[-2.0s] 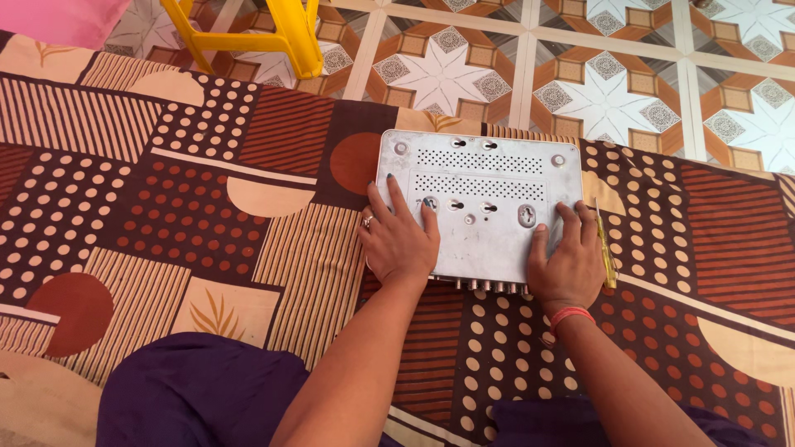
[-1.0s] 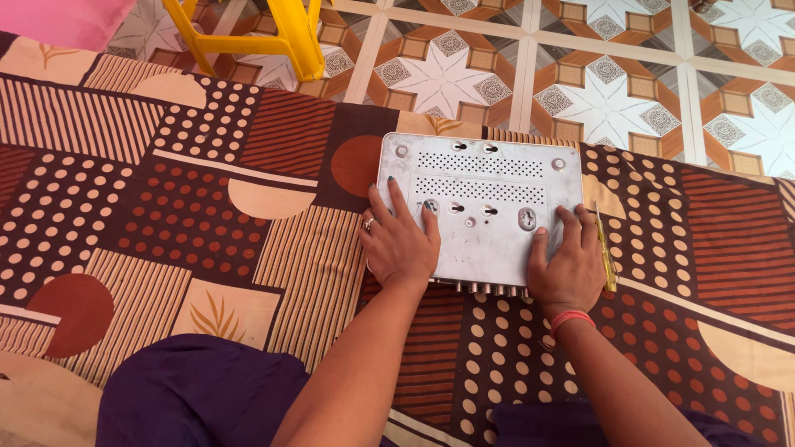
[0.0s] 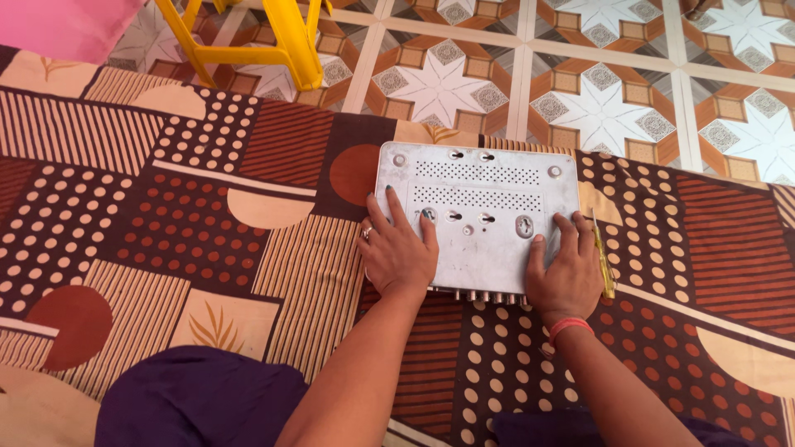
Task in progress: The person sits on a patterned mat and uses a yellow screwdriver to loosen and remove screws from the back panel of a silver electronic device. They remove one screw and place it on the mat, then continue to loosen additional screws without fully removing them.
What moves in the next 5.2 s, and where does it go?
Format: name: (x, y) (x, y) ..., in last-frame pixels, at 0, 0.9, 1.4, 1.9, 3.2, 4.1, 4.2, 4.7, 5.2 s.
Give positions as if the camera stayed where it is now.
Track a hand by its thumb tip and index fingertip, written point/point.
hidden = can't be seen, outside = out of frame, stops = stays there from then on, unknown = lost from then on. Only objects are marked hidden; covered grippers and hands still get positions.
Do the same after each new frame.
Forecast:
left hand: (422, 220)/(385, 190) (422, 220)/(385, 191) (422, 220)/(384, 191) (421, 220)/(384, 191) (477, 250)/(477, 204) (472, 253)/(469, 210) (472, 247)/(471, 206) stops
right hand: (539, 238)/(560, 215) (539, 238)/(558, 216) (538, 238)/(557, 215) (538, 239)/(558, 216) (555, 219)/(564, 194) (566, 160)/(589, 134) (564, 167)/(586, 142) (651, 173)/(644, 149) (497, 232)/(520, 189)

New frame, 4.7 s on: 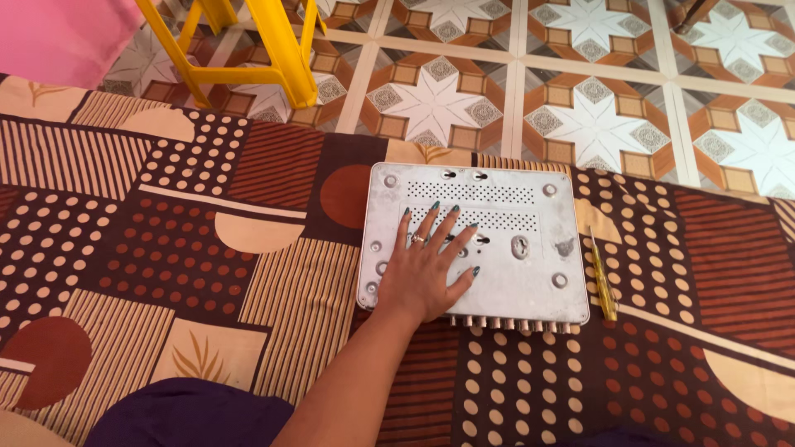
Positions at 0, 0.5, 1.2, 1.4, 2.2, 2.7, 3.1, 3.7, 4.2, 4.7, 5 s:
yellow screwdriver: (601, 278) (601, 278) (604, 258) (611, 242) (600, 279) stops
dark green striped cloth: hidden hidden hidden hidden hidden hidden (535, 219) (494, 199) (465, 248) (504, 176) (399, 225)
left hand: (471, 272)/(469, 227) (473, 274)/(472, 227) (470, 272)/(470, 225) (469, 271)/(467, 227) (471, 271)/(468, 227) (469, 269)/(466, 224) (465, 272)/(441, 215) (469, 273)/(440, 219) (461, 268)/(452, 230) (459, 261)/(443, 207) (460, 263)/(438, 203)
right hand: (652, 199)/(643, 173) (496, 258)/(519, 213) (600, 264)/(611, 256) (602, 248)/(610, 242) (679, 275)/(704, 262) (771, 273)/(778, 283) (593, 206)/(582, 215) (484, 221)/(483, 187) (496, 268)/(484, 232) (504, 195)/(513, 165) (422, 282)/(410, 250)

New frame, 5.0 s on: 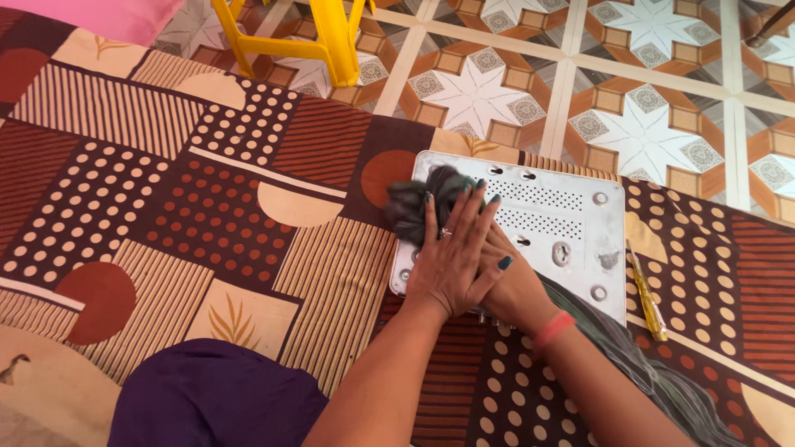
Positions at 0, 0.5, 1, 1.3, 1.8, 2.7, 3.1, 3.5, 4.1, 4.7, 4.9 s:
yellow screwdriver: (646, 296) (646, 296) (646, 296) (651, 292) (540, 263) (463, 227) (462, 205) (466, 207) (444, 212) (411, 205) (410, 207)
dark green striped cloth: (447, 214) (551, 208) (559, 304) (562, 341) stops
left hand: (505, 259)/(490, 195) (505, 255)/(489, 195) (507, 256)/(490, 199) (503, 261)/(487, 205) (428, 307)/(389, 223) (435, 273)/(417, 208) (433, 264)/(413, 202) stops
right hand: (461, 273)/(451, 240) (578, 243)/(571, 211) unknown

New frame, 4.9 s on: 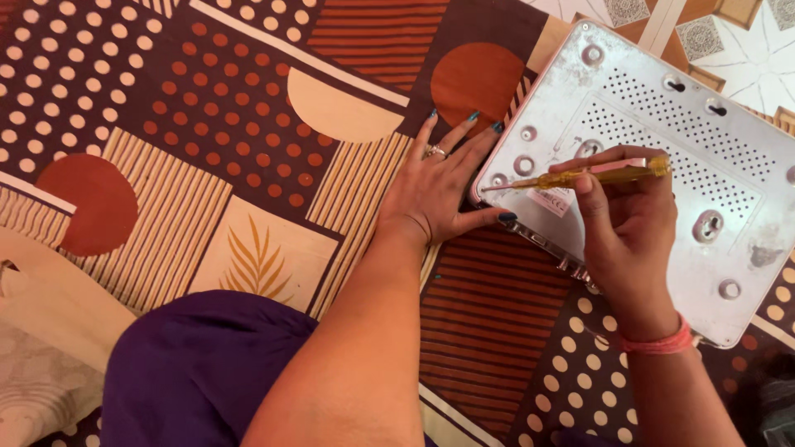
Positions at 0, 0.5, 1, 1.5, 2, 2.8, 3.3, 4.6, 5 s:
yellow screwdriver: (579, 176) (549, 171) (502, 153) (518, 168) (515, 169) (524, 167) (514, 165) (502, 170) (506, 173)
right hand: (582, 176)/(599, 168) (559, 175)/(579, 164) (543, 167)/(555, 151) (521, 173)/(547, 165) (525, 177)/(533, 155) (536, 180)/(530, 162) (522, 173)/(526, 158) (516, 172)/(527, 158) (529, 169)/(549, 165)

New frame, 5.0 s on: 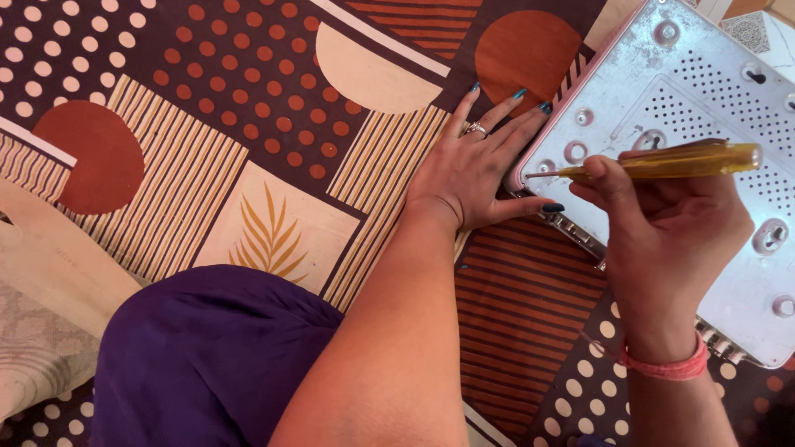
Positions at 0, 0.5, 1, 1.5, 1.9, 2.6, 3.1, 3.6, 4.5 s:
yellow screwdriver: (646, 166) (633, 173) (624, 176) (625, 172) (640, 169) (635, 162) (631, 160) (619, 91) (621, 104)
right hand: (600, 157)/(624, 154) (580, 177)/(585, 157) (573, 173)/(584, 159) (571, 170)/(580, 159) (582, 167)/(594, 152) (588, 173)/(589, 150) (613, 114)/(589, 173) (592, 66)/(602, 135) (551, 114)/(575, 117)

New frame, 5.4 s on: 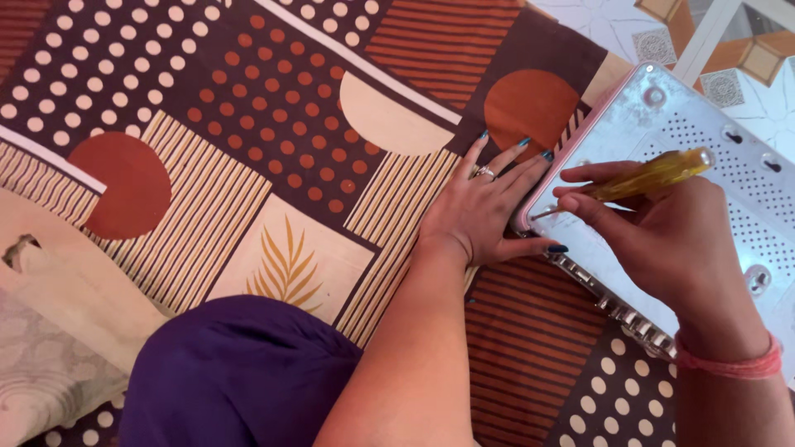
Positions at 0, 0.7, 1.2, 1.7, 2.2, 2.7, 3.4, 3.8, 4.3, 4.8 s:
yellow screwdriver: (627, 185) (638, 206) (639, 193) (621, 173) (645, 177) (659, 205) (760, 227) (752, 234) (718, 214) (720, 193)
left hand: (557, 251)/(543, 154) (557, 254)/(544, 158) (558, 251)/(545, 156) (557, 248)/(542, 153) (558, 249)/(546, 152) (537, 252)/(580, 163) (605, 257)/(665, 170) (610, 234)/(641, 196) (608, 241)/(641, 203) (604, 233)/(633, 206)
right hand: (571, 201)/(577, 182) (585, 213)/(598, 194) (587, 211)/(595, 168) (586, 201)/(582, 172) (595, 207)/(607, 178) (608, 228)/(609, 204) (701, 241)/(709, 217) (688, 240)/(702, 222) (673, 235)/(680, 205) (672, 225)/(674, 195)

